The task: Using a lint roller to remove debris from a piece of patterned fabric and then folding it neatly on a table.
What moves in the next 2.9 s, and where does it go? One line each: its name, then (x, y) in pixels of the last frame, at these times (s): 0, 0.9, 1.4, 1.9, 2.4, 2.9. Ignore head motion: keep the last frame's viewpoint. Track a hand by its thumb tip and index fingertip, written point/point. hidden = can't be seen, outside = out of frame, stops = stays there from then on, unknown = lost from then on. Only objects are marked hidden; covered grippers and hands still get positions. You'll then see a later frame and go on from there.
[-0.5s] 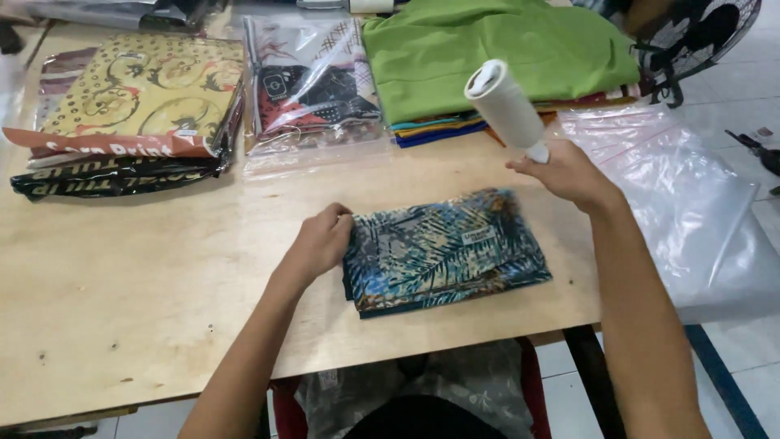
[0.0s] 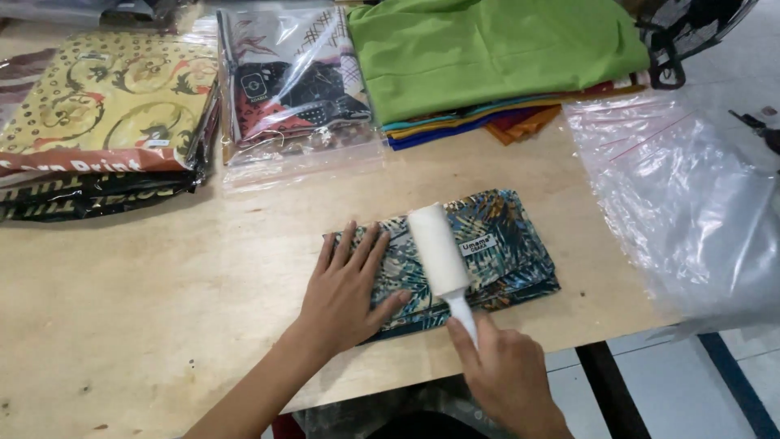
white lint roller: (444, 262) (467, 263) (454, 263) (536, 243) (433, 266) (439, 254)
left hand: (408, 293)/(386, 231) (392, 284)/(379, 231) (392, 285)/(378, 231) (393, 286)/(377, 230) (449, 313)/(408, 340) (466, 307)/(448, 313)
right hand: (452, 324)/(468, 331) (480, 325)/(505, 334) (479, 322)/(502, 333) (531, 308)/(539, 330) (465, 319)/(469, 291) (464, 211)/(469, 179)

